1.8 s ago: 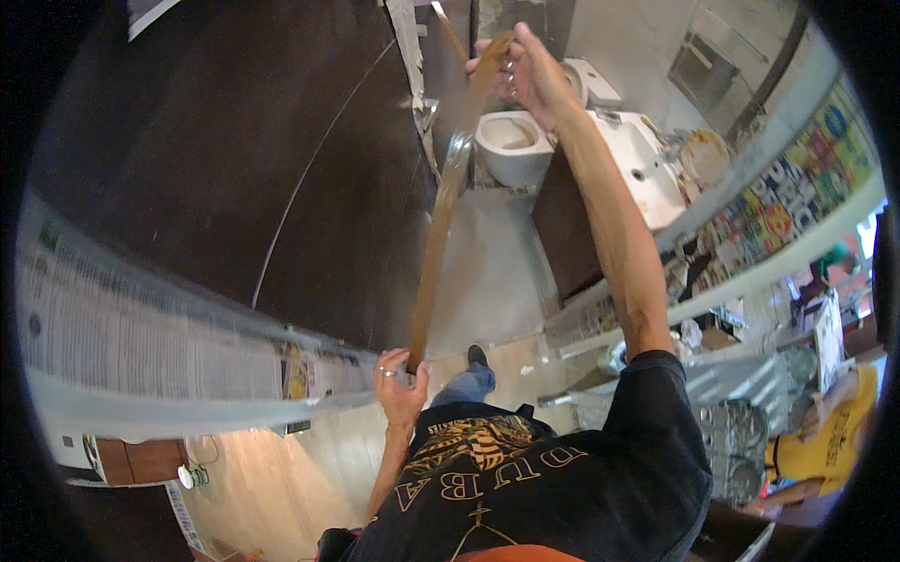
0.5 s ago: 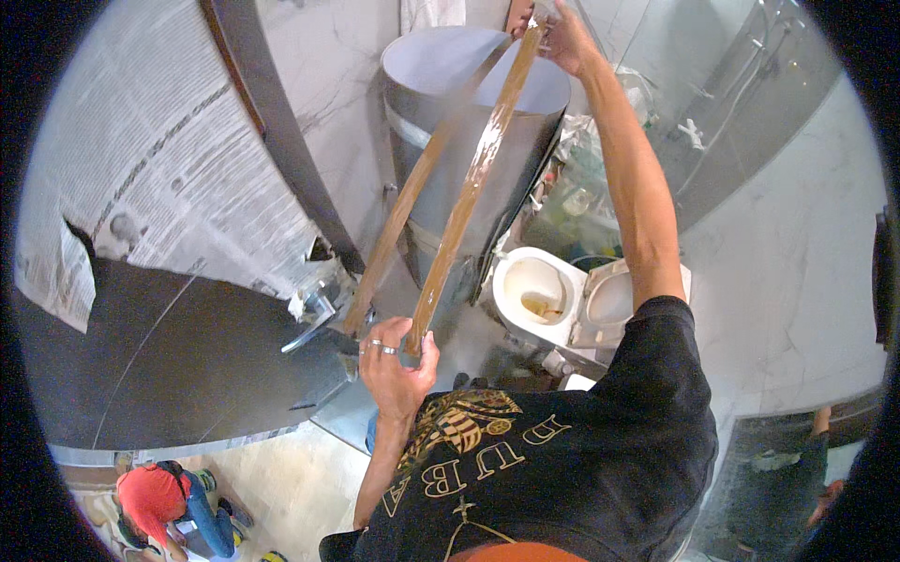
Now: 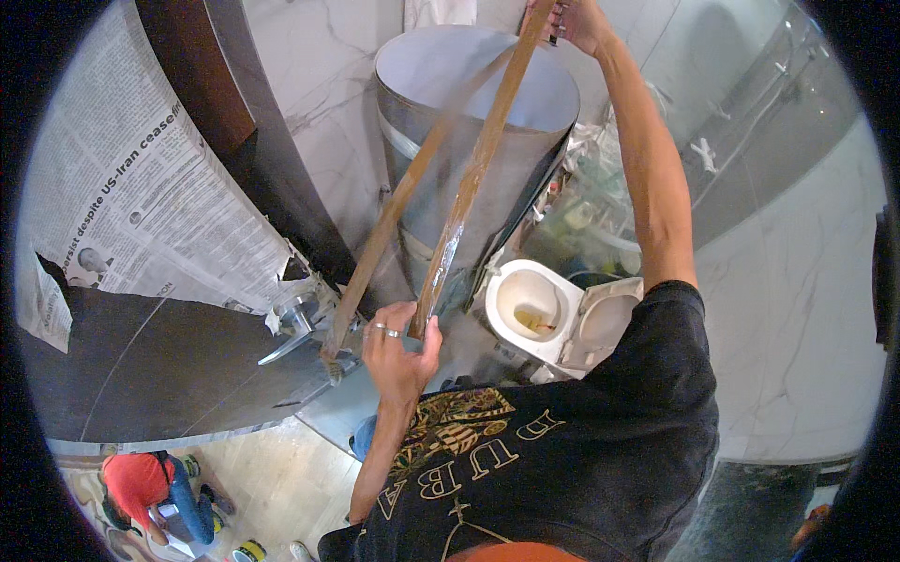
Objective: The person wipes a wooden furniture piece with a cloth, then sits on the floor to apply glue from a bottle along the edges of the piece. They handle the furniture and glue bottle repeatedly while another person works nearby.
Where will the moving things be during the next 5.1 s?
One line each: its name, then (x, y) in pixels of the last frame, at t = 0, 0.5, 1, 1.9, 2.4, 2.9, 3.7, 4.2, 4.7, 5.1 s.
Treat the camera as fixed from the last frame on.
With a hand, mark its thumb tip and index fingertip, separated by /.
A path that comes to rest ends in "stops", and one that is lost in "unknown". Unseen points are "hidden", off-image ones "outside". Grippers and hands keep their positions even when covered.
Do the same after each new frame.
brown edge banding strip: (478, 166) (493, 148) (492, 173) (477, 197) (468, 211) (468, 211) (468, 211) (468, 211) hidden hidden
left hand: (430, 322)/(413, 309) (442, 297)/(424, 282) (431, 322)/(417, 308) (429, 335)/(410, 321) (433, 359)/(407, 335) (478, 221)/(413, 189) (420, 270)/(393, 253) (322, 450)/(306, 442) (258, 498)/(261, 498) (198, 487)/(203, 483)
right hand: outside outside (572, 33)/(547, 49) (540, 43)/(542, 70) (595, 66)/(582, 75) (599, 121)/(592, 114) (571, 202)/(563, 200) (460, 365)/(466, 369) (318, 392)/(328, 396) (229, 445)/(237, 446)

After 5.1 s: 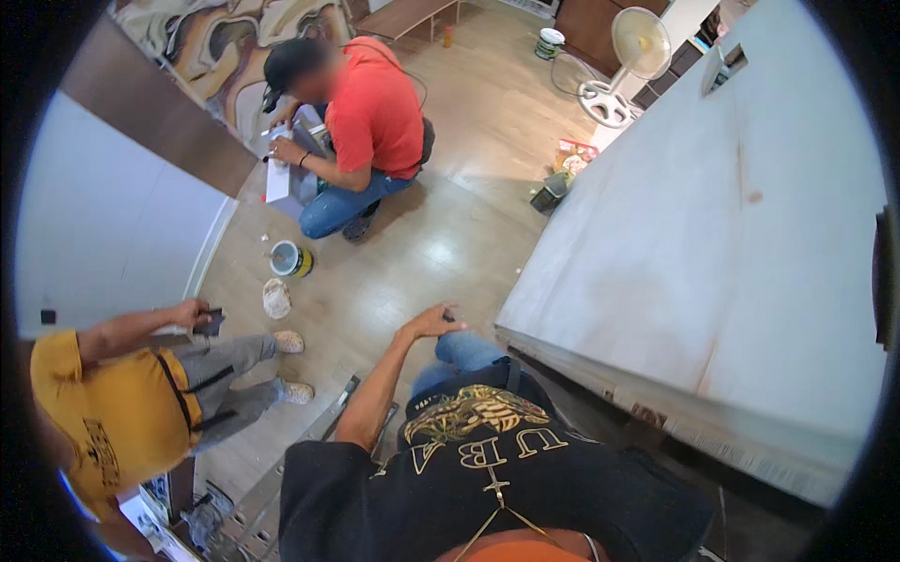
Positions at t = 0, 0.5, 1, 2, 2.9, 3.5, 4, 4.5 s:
left hand: (467, 325)/(455, 301) (476, 178)/(473, 170) (508, 76)/(503, 80) (464, 3)/(456, 7) outside/(464, 1) outside outside outside
right hand: (507, 329)/(503, 335) (509, 283)/(507, 292) (548, 181)/(550, 194) (477, 6)/(483, 13) outside/(483, 5) outside outside outside

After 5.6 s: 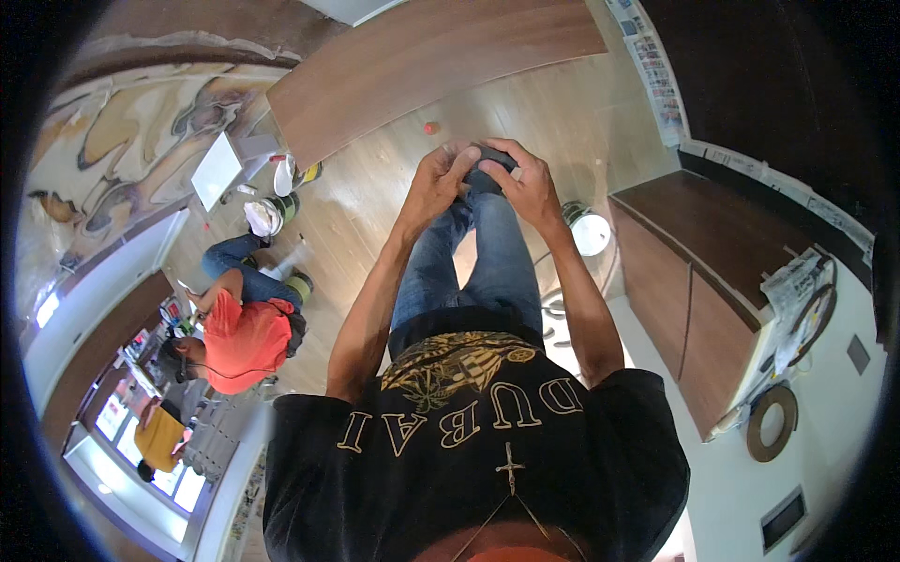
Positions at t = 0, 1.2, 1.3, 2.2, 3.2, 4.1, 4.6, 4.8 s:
dark sandpaper piece: (487, 167) (508, 74) (491, 73) (523, 57) (594, 42) (541, 58) (467, 81) (482, 75)
left hand: (470, 152)/(476, 158) (449, 48)/(447, 36) (437, 42)/(431, 29) (442, 42)/(440, 22) unknown
right hand: (481, 166)/(489, 134) (499, 77)/(512, 76) (480, 72)/(497, 68) (518, 52)/(536, 55) (588, 36)/(604, 40) (520, 55)/(540, 57) (466, 71)/(488, 73) (475, 67)/(498, 70)

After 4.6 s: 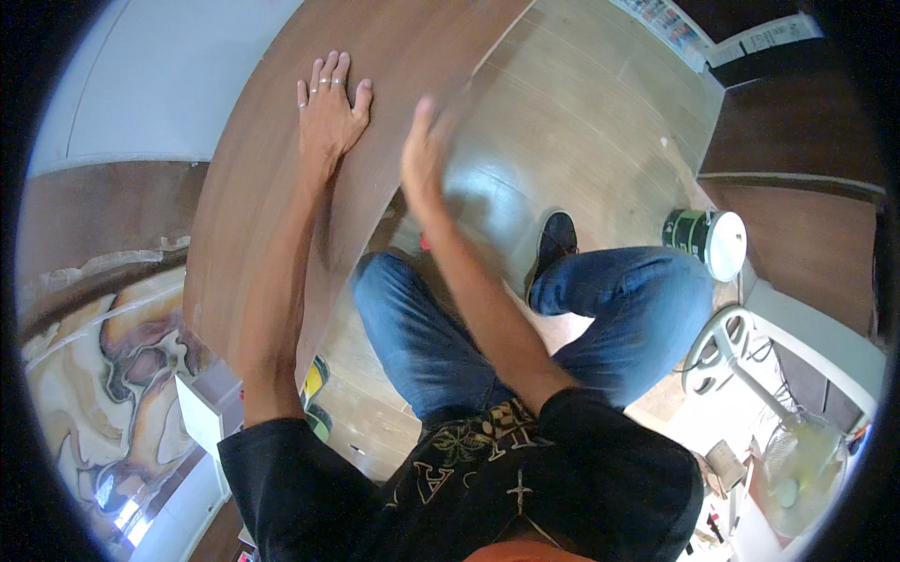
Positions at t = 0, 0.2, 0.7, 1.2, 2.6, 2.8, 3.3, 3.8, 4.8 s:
dark sandpaper piece: (447, 112) (470, 81) (489, 63) outside (502, 65) (498, 65) (365, 248) (315, 369) (520, 247)
left hand: (367, 81)/(342, 54) (368, 80)/(346, 52) (368, 81)/(350, 52) (362, 90)/(345, 60) (307, 154)/(303, 121) (269, 195)/(258, 162) (267, 197)/(256, 164) (268, 197)/(253, 163) (278, 187)/(262, 156)
right hand: (432, 94)/(473, 86) (444, 75)/(485, 70) (463, 59)/(500, 55) outside (489, 58)/(519, 47) (453, 80)/(496, 62) (327, 280)/(374, 243) (293, 378)/(321, 347) (523, 263)/(521, 249)

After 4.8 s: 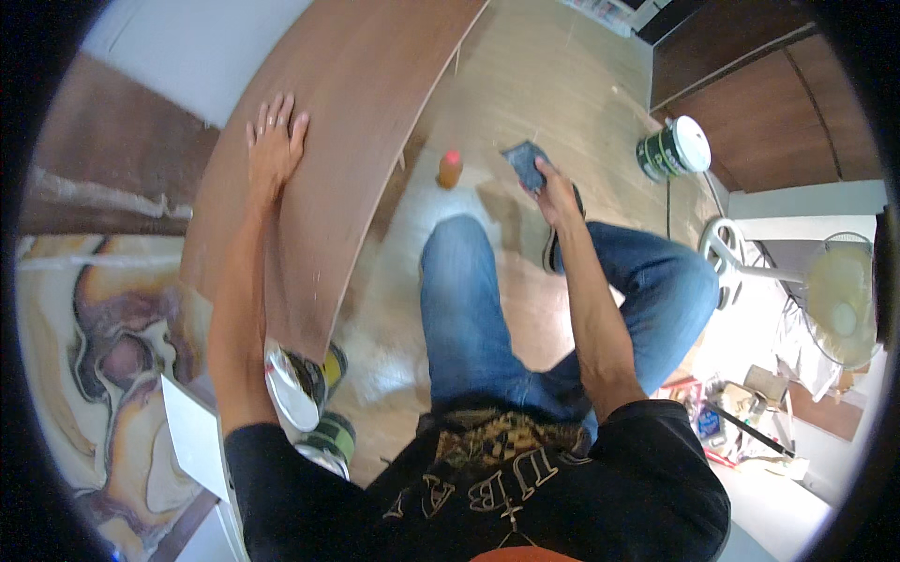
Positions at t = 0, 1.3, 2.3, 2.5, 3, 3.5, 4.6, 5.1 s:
dark sandpaper piece: (526, 163) hidden (496, 131) stops
glue bottle with red cap: (450, 169) (531, 23) outside outside outside outside outside outside
left hand: (305, 117)/(289, 95) (277, 136)/(268, 114) (282, 134)/(260, 132) (279, 137)/(258, 134) (343, 45)/(323, 37) (382, 32)/(360, 19) (368, 34)/(353, 21) (369, 32)/(355, 18)
right hand: (538, 157)/(530, 153) (545, 42)/(520, 35) outside outside outside outside outside outside

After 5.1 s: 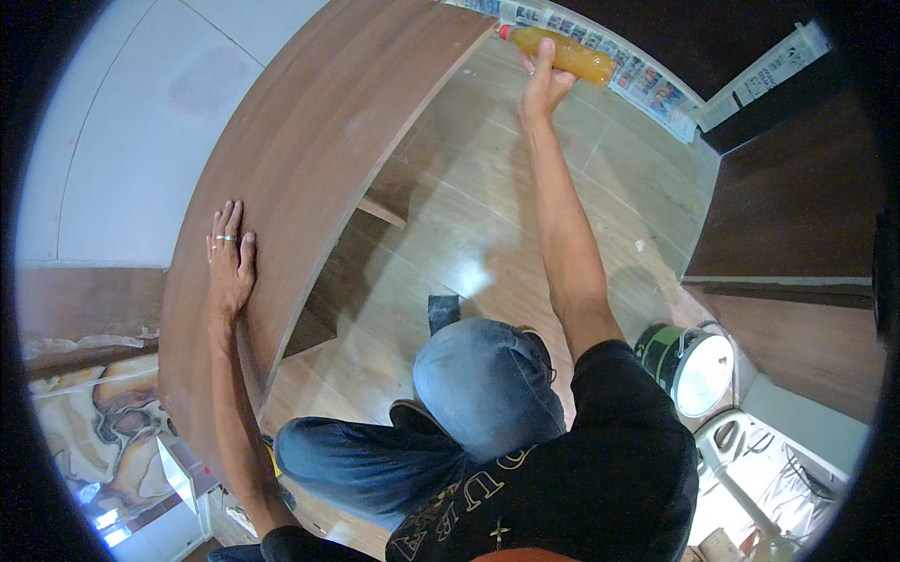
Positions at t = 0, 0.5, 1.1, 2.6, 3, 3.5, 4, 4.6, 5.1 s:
glue bottle with red cap: (558, 53) (561, 51) (562, 47) (553, 58) (552, 63) (550, 72) (534, 86) (543, 76) (548, 91)
right hand: (544, 44)/(565, 42) (551, 40)/(564, 37) (556, 40)/(567, 37) (539, 56)/(556, 48) (539, 60)/(551, 53) (561, 67)/(554, 57) (530, 77)/(543, 67) (533, 71)/(543, 62) (540, 84)/(551, 73)

